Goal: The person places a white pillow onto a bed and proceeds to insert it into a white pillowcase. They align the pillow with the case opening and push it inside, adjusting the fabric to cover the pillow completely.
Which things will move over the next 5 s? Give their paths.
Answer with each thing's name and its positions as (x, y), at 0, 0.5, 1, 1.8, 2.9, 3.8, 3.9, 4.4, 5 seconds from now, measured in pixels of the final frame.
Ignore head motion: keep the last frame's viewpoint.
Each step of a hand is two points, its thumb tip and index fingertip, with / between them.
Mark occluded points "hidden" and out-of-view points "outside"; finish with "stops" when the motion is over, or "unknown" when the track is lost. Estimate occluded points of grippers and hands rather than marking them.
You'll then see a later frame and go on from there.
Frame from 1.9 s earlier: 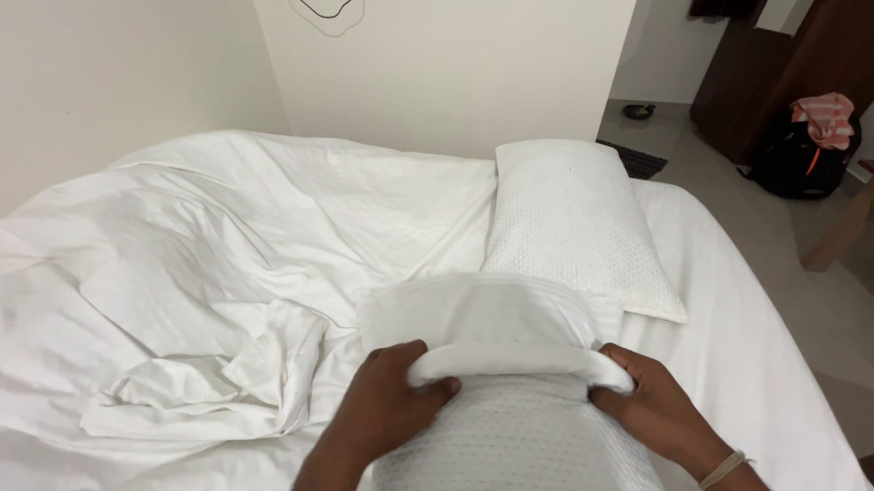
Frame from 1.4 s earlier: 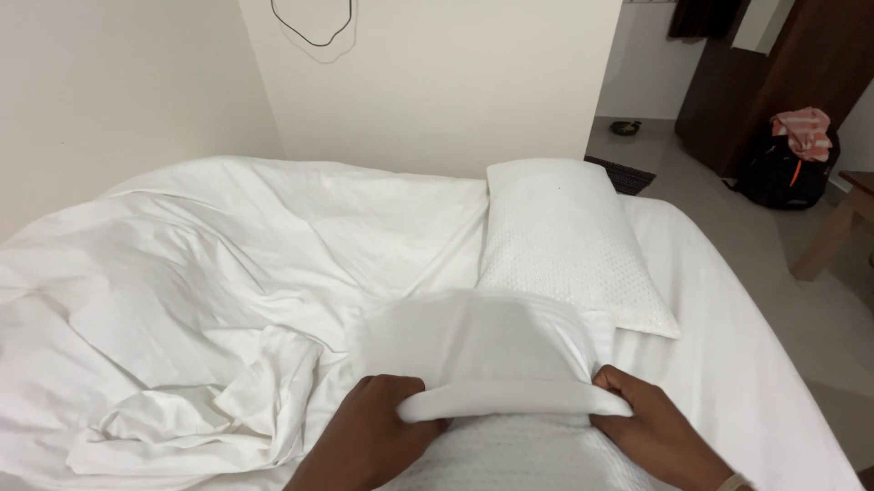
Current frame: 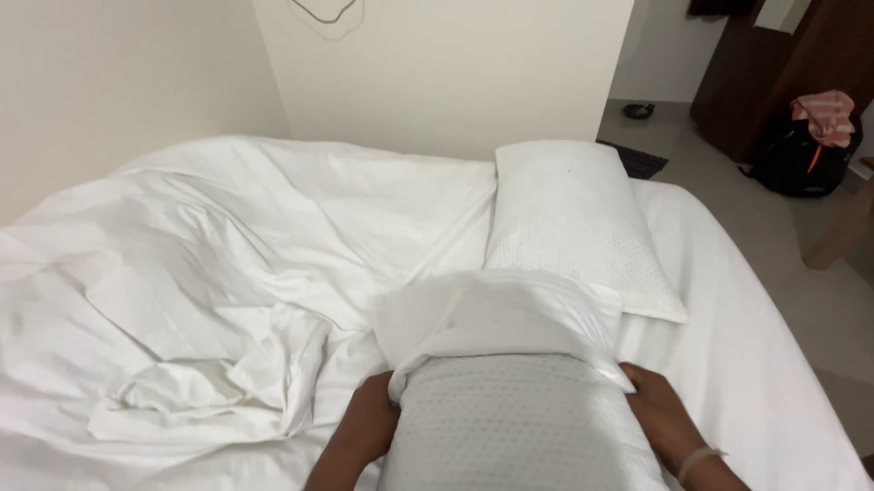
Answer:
white pillow with dotted texture: (512, 420) (521, 424) (519, 426) (508, 415) (525, 415) (501, 386) (511, 377) (490, 384) (500, 407)
white striped pillowcase: (498, 318) (501, 308) (505, 316) (499, 320) (494, 310) (494, 280) (494, 265) (480, 285) (477, 297)
left hand: (416, 391)/(409, 373) (450, 361)/(444, 349) (459, 383)/(448, 362) (395, 375)/(398, 349) (466, 383)/(451, 368) (427, 367)/(419, 341) (433, 356)/(430, 335) (391, 354)/(391, 317) (444, 370)/(429, 359)
right hand: (598, 386)/(596, 374) (622, 359)/(598, 345) (565, 376)/(566, 364) (604, 409)/(602, 366) (561, 377)/(567, 359) (594, 353)/(587, 330) (597, 344)/(587, 328) (588, 353)/(586, 314) (553, 363)/(562, 366)

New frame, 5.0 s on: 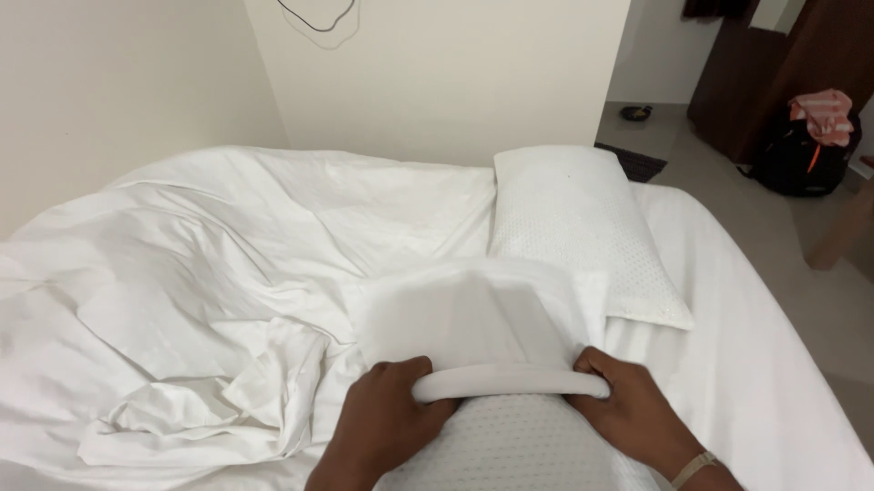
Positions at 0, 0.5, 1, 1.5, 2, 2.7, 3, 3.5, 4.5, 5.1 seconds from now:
white pillow with dotted texture: (508, 439) (500, 435) (518, 406) (499, 402) (512, 430) (506, 431) (501, 432) (530, 398) (514, 432) (506, 432)
white striped pillowcase: (481, 325) (487, 329) (500, 275) (490, 292) (489, 308) (485, 314) (484, 314) (500, 266) (492, 310) (485, 314)
left hand: (450, 403)/(435, 390) (385, 423)/(388, 380) (410, 364)/(405, 333) (384, 366)/(388, 338) (476, 379)/(443, 376) (422, 399)/(410, 380) (372, 423)/(387, 390) (407, 370)/(415, 364) (449, 385)/(425, 392) (414, 389)/(412, 375)
right hand: (561, 391)/(570, 394) (595, 404)/(589, 376) (619, 363)/(606, 349) (608, 369)/(598, 344) (562, 381)/(568, 369) (588, 374)/(585, 369) (596, 401)/(594, 361) (626, 357)/(609, 346) (572, 369)/(573, 373) (595, 372)/(601, 362)

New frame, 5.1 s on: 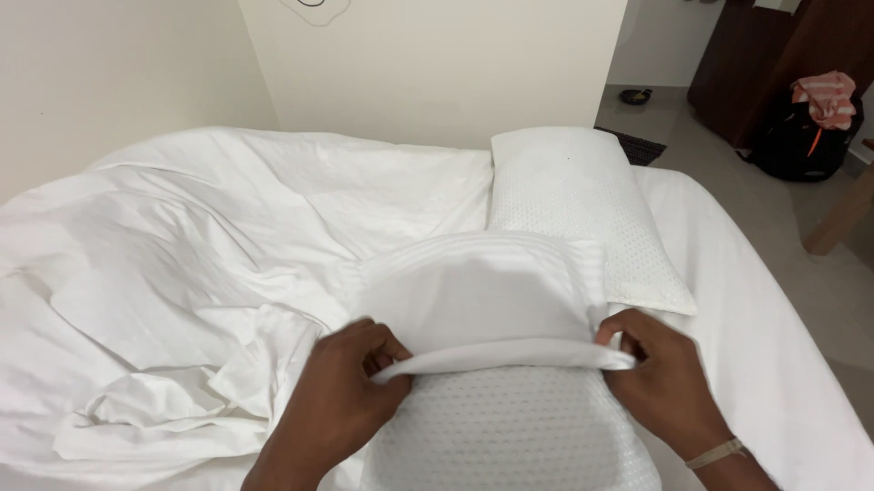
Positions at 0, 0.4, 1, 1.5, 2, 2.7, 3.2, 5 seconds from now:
white pillow with dotted texture: (503, 423) (504, 420) (505, 434) (488, 440) (488, 405) (491, 424) (522, 434) (486, 403)
white striped pillowcase: (481, 300) (479, 299) (472, 317) (471, 316) (476, 277) (469, 294) (470, 312) (470, 292)
left hand: (406, 380)/(404, 365) (420, 393)/(406, 385) (447, 370)/(425, 400) (382, 442)/(379, 374) (385, 355)/(389, 332) (454, 377)/(430, 362) (460, 406)/(435, 380) unknown
right hand: (595, 360)/(602, 350) (602, 369)/(599, 347) (583, 393)/(585, 373) (595, 414)/(581, 351) (580, 369)/(573, 352) (525, 369)/(530, 344) (549, 377)/(553, 365) (572, 384)/(568, 351)

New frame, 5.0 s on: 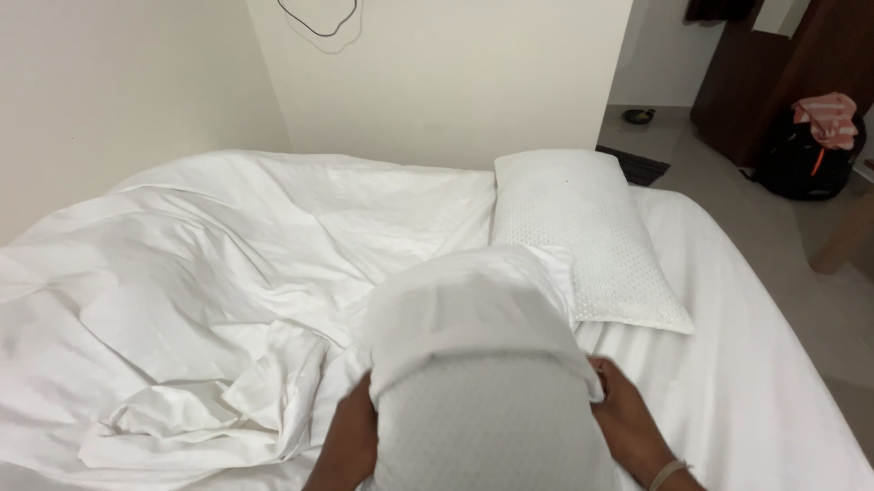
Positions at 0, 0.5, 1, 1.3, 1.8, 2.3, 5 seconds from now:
white pillow with dotted texture: (489, 416) (499, 413) (478, 408) (485, 409) (506, 439) (515, 442) hidden
right hand: (573, 397)/(569, 365) (559, 392)/(559, 366) (575, 394)/(561, 385) (589, 382)/(582, 368) (569, 378)/(566, 369) (549, 400)/(544, 364) unknown

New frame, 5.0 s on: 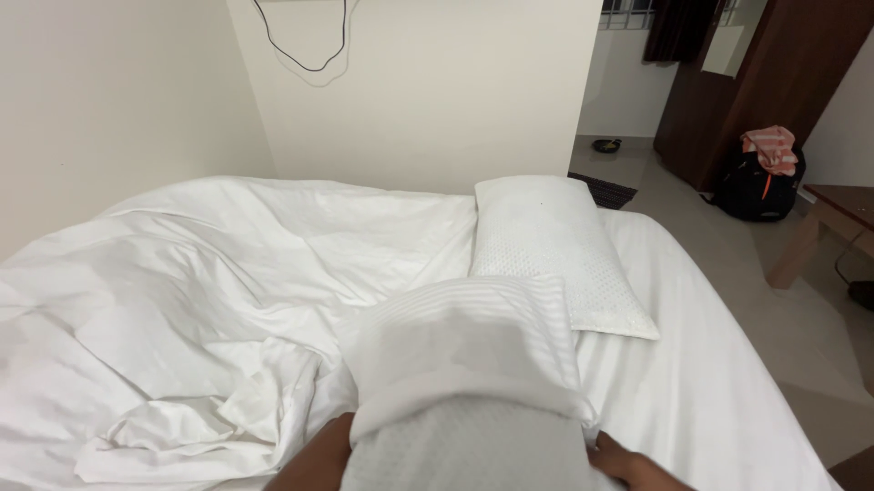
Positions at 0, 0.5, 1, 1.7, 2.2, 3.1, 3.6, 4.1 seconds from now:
white pillow with dotted texture: hidden (490, 456) (473, 380) (467, 387) (478, 414) (463, 426) (466, 387) (450, 402)
white striped pillowcase: hidden (468, 348) (454, 270) (434, 288) (436, 299) (442, 306) (441, 269) (439, 297)

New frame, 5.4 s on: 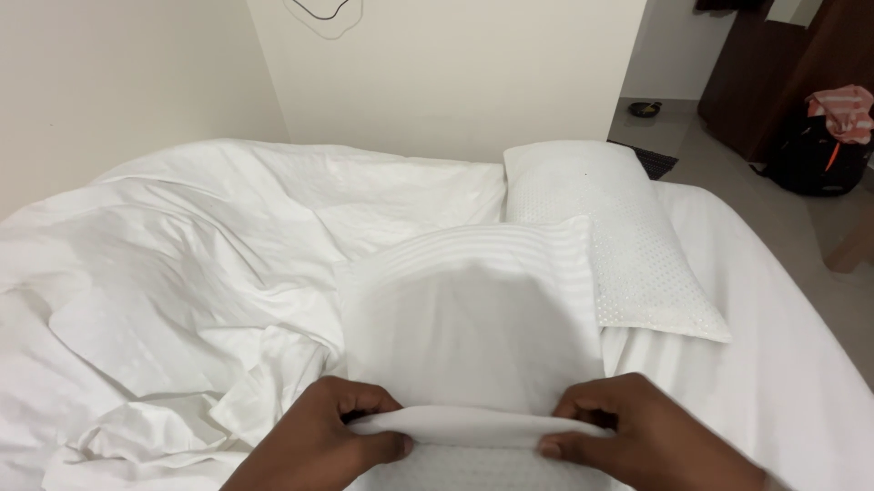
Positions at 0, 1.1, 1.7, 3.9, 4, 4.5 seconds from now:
white pillow with dotted texture: (478, 466) (495, 420) (466, 411) (495, 434) (497, 430) (511, 456)
white striped pillowcase: (474, 330) (474, 281) (466, 277) (478, 304) (480, 294) (481, 297)
left hand: (405, 444)/(404, 433) (396, 383)/(380, 379) (418, 388)/(362, 365) unknown
right hand: (548, 450)/(577, 453) (594, 382)/(603, 355) (507, 392)/(511, 338) (573, 387)/(579, 367) (590, 382)/(597, 365) (566, 396)/(576, 361)

